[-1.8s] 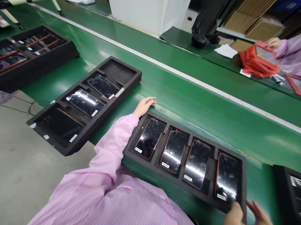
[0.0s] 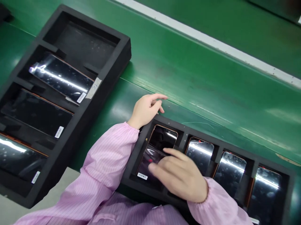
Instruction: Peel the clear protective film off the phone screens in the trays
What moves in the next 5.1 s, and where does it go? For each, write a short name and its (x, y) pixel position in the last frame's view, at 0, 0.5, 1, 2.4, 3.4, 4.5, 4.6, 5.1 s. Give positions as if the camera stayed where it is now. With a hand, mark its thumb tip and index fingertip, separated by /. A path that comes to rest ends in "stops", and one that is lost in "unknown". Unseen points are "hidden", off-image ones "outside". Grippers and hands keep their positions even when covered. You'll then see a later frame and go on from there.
clear protective film: (150, 165) (137, 171) (150, 161) (153, 155) stops
clear protective film: (197, 161) (197, 161) (197, 161) (197, 161) (185, 182) (185, 209) (183, 211) (195, 211)
left hand: (160, 101)/(167, 98) (160, 102)/(167, 101) (159, 101)/(167, 102) (196, 151)/(194, 144) (178, 181)/(179, 183) (189, 219)/(185, 220) outside (201, 205)/(203, 206)
right hand: (158, 168)/(148, 166) (144, 189)/(129, 188) (161, 161)/(150, 146) (234, 169)/(237, 158) (227, 165)/(226, 160) (226, 165)/(226, 155) stops

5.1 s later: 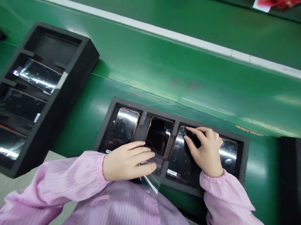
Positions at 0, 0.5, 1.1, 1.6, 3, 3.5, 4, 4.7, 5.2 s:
orange-edged smartphone: (182, 154) (182, 154) (182, 154) (182, 154) (182, 154) (182, 154) (182, 154) (182, 154) (190, 153)
orange-edged smartphone: (227, 160) (227, 160) (227, 160) (227, 160) (227, 160) (227, 160) (224, 171) (227, 175) (228, 179)
clear protective film: (151, 173) (158, 143) (154, 144) (154, 144) (154, 144) (154, 144) (154, 144) (154, 144) hidden
clear protective film: (182, 154) (181, 154) (188, 176) (188, 166) (186, 160) (186, 160) (186, 160) (186, 160) hidden
clear protective film: (227, 160) (227, 160) (227, 160) (227, 160) (228, 209) (236, 200) (225, 170) hidden hidden
left hand: (149, 163)/(153, 165) (172, 150)/(178, 145) (172, 172)/(170, 169) (169, 165)/(171, 170) (145, 120)/(146, 108) (145, 122)/(145, 106) (135, 141)/(127, 122) (117, 133)/(118, 118) (165, 151)/(158, 127)
right hand: (186, 135)/(187, 128) (186, 135)/(187, 127) (205, 183)/(204, 184) (197, 164)/(197, 155) outside/(235, 220) (245, 205)/(251, 185) (208, 168)/(227, 161) (222, 171)/(231, 158) (182, 150)/(200, 141)

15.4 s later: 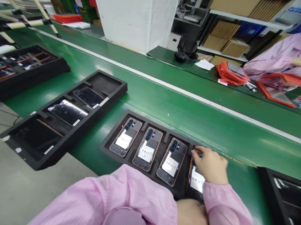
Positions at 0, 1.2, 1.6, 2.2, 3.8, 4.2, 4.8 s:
black foam four-slot tray: (159, 156) (159, 156) (159, 156) (159, 156) (154, 155) (153, 155) (155, 158)
right hand: (195, 151)/(197, 151) (180, 145)/(178, 139) (152, 136)/(154, 131) (213, 145)/(214, 138) (213, 158)/(213, 152) (213, 158)/(214, 152) (228, 163)/(225, 156)

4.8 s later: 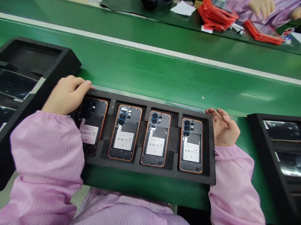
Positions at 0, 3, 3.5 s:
black foam four-slot tray: (140, 137) (135, 142) (135, 142)
right hand: (223, 118)/(219, 111) (191, 182)/(191, 169) (192, 181)/(190, 169)

